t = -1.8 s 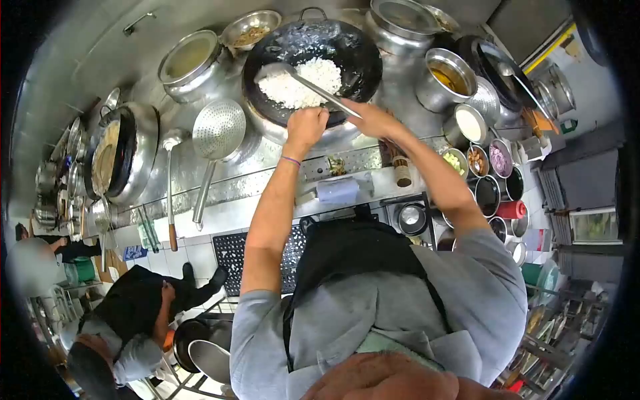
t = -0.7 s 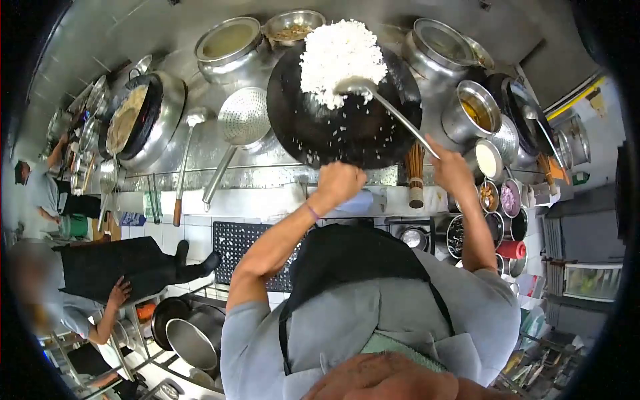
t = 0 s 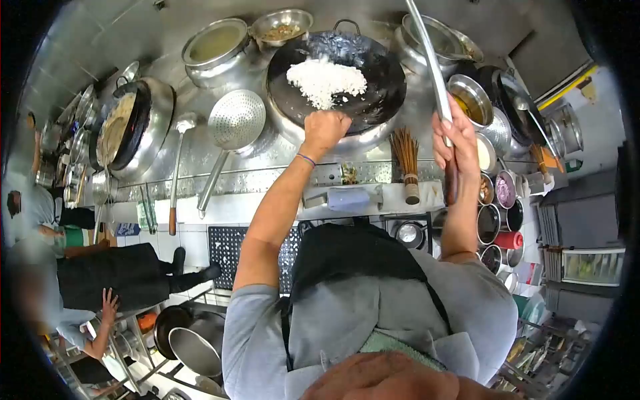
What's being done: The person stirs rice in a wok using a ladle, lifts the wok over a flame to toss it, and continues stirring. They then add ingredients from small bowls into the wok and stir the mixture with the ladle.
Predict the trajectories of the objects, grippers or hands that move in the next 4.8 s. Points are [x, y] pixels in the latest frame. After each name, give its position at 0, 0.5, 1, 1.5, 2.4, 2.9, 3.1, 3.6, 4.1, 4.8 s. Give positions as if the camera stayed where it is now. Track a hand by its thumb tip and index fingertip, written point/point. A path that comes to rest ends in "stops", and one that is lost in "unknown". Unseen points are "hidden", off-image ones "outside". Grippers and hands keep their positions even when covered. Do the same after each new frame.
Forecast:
black wok: [336, 82] [328, 83] [320, 84] [322, 84] [312, 84] [307, 99] [317, 102] [313, 102] [319, 91] [316, 81]
long steel ladle: [436, 75] [352, 82] [332, 80] [374, 76] [378, 124] [372, 128] [358, 109] [361, 117] [359, 96] [345, 95]
left hand: [347, 117]/[338, 126] [338, 144]/[334, 118] [330, 144]/[333, 119] [330, 146]/[334, 119] [341, 128]/[336, 123] [341, 119]/[333, 128] [336, 165]/[331, 170] [332, 155]/[326, 163] [334, 154]/[330, 161] [336, 116]/[330, 124]
right hand: [444, 119]/[440, 89] [374, 113]/[374, 116] [341, 92]/[346, 97] [370, 103]/[377, 91] [419, 180]/[414, 151] [417, 168]/[405, 141] [398, 161]/[391, 135] [403, 167]/[396, 144] [383, 150]/[387, 127] [361, 133]/[357, 128]

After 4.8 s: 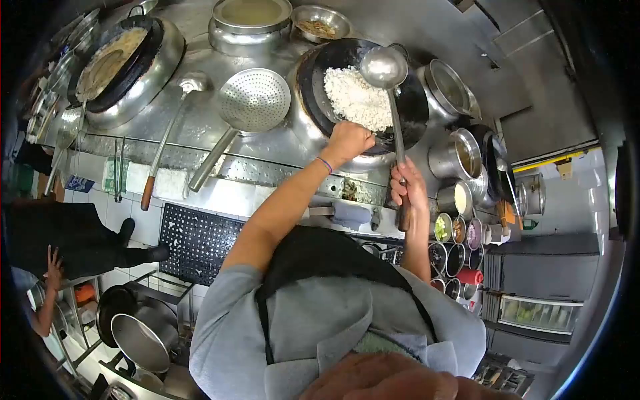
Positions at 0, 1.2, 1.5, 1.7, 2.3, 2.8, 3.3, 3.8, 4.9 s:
black wok: [366, 96] [371, 100] [372, 103] [369, 100] [371, 107] [374, 129] [369, 116] [371, 108] [371, 106]
long steel ladle: [396, 122] [378, 126] [387, 123] [389, 145] [417, 172] [426, 195] [426, 183] [424, 138] [407, 131]
left hand: [374, 136]/[363, 140] [373, 138]/[363, 141] [374, 139]/[365, 142] [372, 135]/[363, 139] [381, 154]/[372, 157] [402, 172]/[389, 173] [384, 155]/[373, 159] [369, 168]/[360, 173] [354, 155]/[370, 140]
right hand: [400, 162]/[394, 155] [396, 178]/[400, 154] [403, 171]/[403, 148] [414, 194]/[411, 170] [441, 220]/[440, 192] [458, 247]/[457, 222] [457, 232]/[456, 210] [421, 201]/[426, 190] [408, 167]/[404, 168]

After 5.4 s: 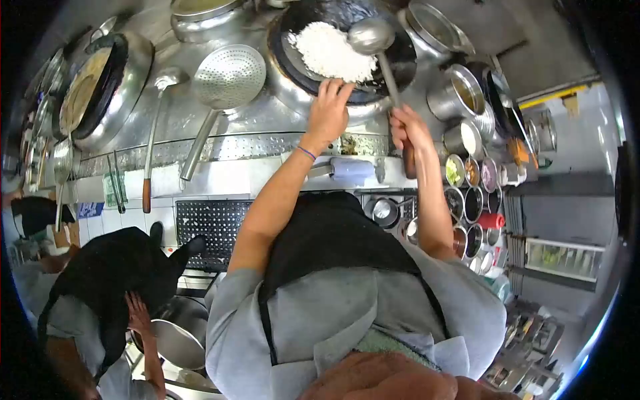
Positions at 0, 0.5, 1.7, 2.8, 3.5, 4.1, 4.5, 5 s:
black wok: [346, 50] [349, 52] [346, 48] [338, 52] [336, 47] [343, 45] [354, 40] [368, 40]
long steel ladle: [389, 80] [391, 81] [387, 95] [385, 96] [435, 46] [353, 62] [396, 70] [448, 39]
left hand: [342, 105]/[353, 86] [342, 108]/[353, 86] [341, 107]/[352, 86] [369, 104]/[355, 112] [357, 85]/[348, 93] stops
right hand: [393, 107]/[393, 110] [393, 106]/[390, 103] [406, 141]/[401, 124] [423, 153]/[422, 130] [444, 117]/[440, 97] [375, 89]/[368, 89] [410, 118]/[414, 96] [438, 42]/[437, 42]

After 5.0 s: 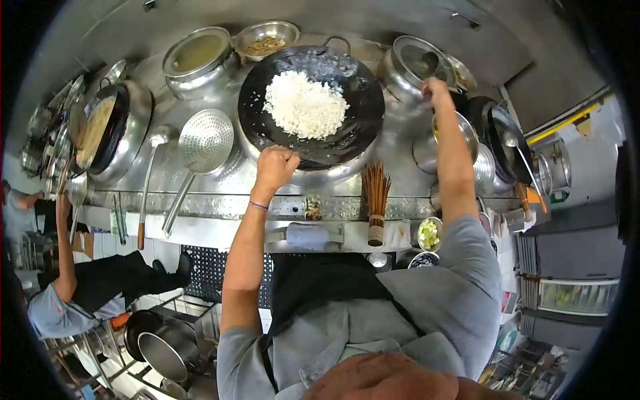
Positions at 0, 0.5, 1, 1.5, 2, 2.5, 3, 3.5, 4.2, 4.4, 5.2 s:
black wok: [311, 106] [302, 110] [298, 112] [292, 115] [288, 120] [292, 118] [275, 149] [283, 166] [275, 161] [295, 130] [312, 113]
long steel ladle: [433, 78] [445, 93] [336, 128] [316, 117] [333, 131] [343, 137] [365, 180] [371, 178] [386, 191] [356, 154] [330, 142]
left hand: [296, 154]/[288, 164] [297, 155]/[290, 163] [300, 156]/[296, 160] [301, 156]/[297, 161] [302, 159]/[299, 163] [306, 158]/[301, 162] [321, 190]/[311, 196] [319, 216]/[310, 220] [321, 185]/[312, 188] [315, 176]/[309, 182] [307, 180]/[308, 158]
right hand: [421, 84]/[421, 84] [447, 137]/[446, 120] [357, 183]/[354, 161] [341, 158]/[341, 136] [352, 172]/[349, 155] [395, 192]/[384, 165] [428, 227]/[416, 203] [434, 225]/[423, 199] [447, 235]/[439, 214] [402, 193]/[397, 174] [343, 161]/[340, 167]

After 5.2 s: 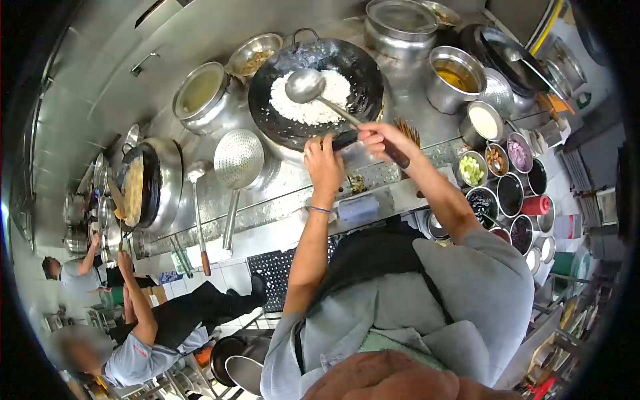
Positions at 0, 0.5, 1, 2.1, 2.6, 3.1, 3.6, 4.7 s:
black wok: [316, 95] [314, 94] [315, 94] [313, 99] [307, 106] [301, 134] [303, 119] [300, 110]
long steel ladle: [342, 113] [330, 89] [315, 96] [335, 92] [364, 116] [400, 138] [377, 80] [354, 129]
left hand: [337, 154]/[329, 134] [334, 157]/[329, 135] [336, 156]/[329, 134] [338, 155]/[331, 135] [344, 134]/[340, 144] [348, 147]/[345, 156] [332, 150]/[330, 161] [329, 155]/[324, 143]
right hand: [361, 125]/[360, 131] [344, 120]/[345, 121] [336, 120]/[338, 123] [348, 120]/[346, 105] [421, 149]/[405, 125] [474, 162]/[451, 139] [420, 144]/[416, 120] [391, 155]/[386, 151]

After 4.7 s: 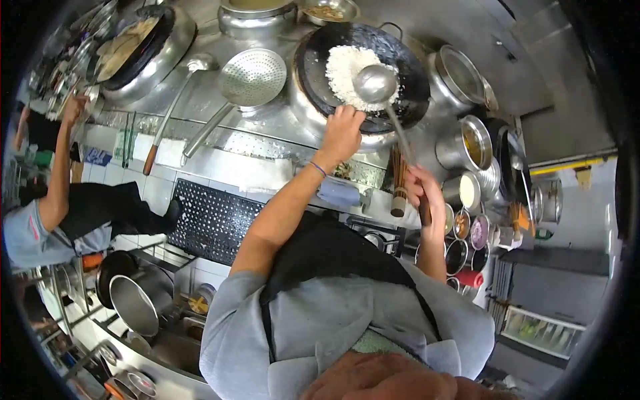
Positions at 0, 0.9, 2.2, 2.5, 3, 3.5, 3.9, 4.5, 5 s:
black wok: [363, 78] [370, 79] [353, 96] [366, 83] [377, 78] [382, 79] [382, 78] [373, 75] [366, 75]
long steel ladle: [396, 126] [377, 103] [408, 139] [394, 102] [435, 101] [387, 101] [384, 96] [390, 122] [388, 113]
left hand: [356, 130]/[362, 118] [366, 127]/[364, 119] [370, 160]/[359, 163] [370, 143]/[361, 148] [373, 124]/[366, 122] [360, 133]/[371, 115] [359, 134]/[371, 116] [357, 137]/[369, 115] [351, 134]/[369, 114]
right hand: [412, 167]/[407, 160] [397, 150]/[399, 128] [451, 199]/[445, 172] [423, 163]/[425, 146] [433, 139]/[422, 117] [384, 122]/[388, 130] [381, 108]/[384, 116] [398, 149]/[391, 139] [382, 151]/[394, 135]

